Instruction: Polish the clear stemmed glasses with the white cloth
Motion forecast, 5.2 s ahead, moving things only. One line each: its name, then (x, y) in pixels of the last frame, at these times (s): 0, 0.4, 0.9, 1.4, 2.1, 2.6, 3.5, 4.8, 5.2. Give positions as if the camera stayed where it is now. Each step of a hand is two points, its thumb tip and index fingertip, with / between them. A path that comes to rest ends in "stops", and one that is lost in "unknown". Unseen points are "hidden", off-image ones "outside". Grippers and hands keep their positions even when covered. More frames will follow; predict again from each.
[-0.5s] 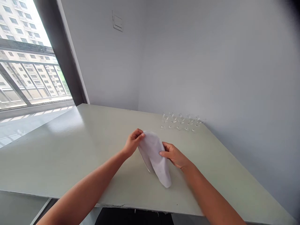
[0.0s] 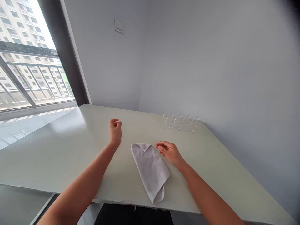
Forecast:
white cloth: (150, 170) (149, 168) (149, 171) (149, 166) (130, 123) (80, 125) (45, 157) (145, 161) (142, 162)
left hand: (124, 124)/(123, 122) (145, 152)/(147, 152) (148, 144)/(148, 144) (163, 174)/(159, 153) (136, 127)/(136, 122) (89, 126)/(87, 122) (57, 157)/(54, 147) (144, 154)/(147, 144) (139, 143)/(141, 138)
right hand: (158, 149)/(154, 147) (156, 161)/(150, 160) (155, 162)/(149, 162) (164, 144)/(159, 144) (161, 146)/(159, 146) (161, 147)/(159, 148) (160, 149)/(157, 149) (165, 141)/(161, 141) (137, 167)/(139, 148)

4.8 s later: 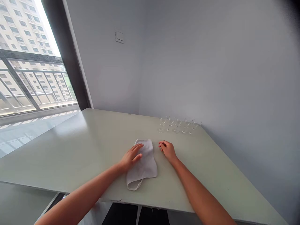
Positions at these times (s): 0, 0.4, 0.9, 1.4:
white cloth: (142, 163) (139, 164) (161, 149) (212, 159)
left hand: (142, 156)/(144, 147) (137, 146)/(139, 142) (135, 144)/(136, 142) (135, 145)/(136, 142)
right hand: (162, 145)/(158, 144) (135, 169)/(137, 151) (157, 154)/(158, 144) (203, 158)/(209, 155)

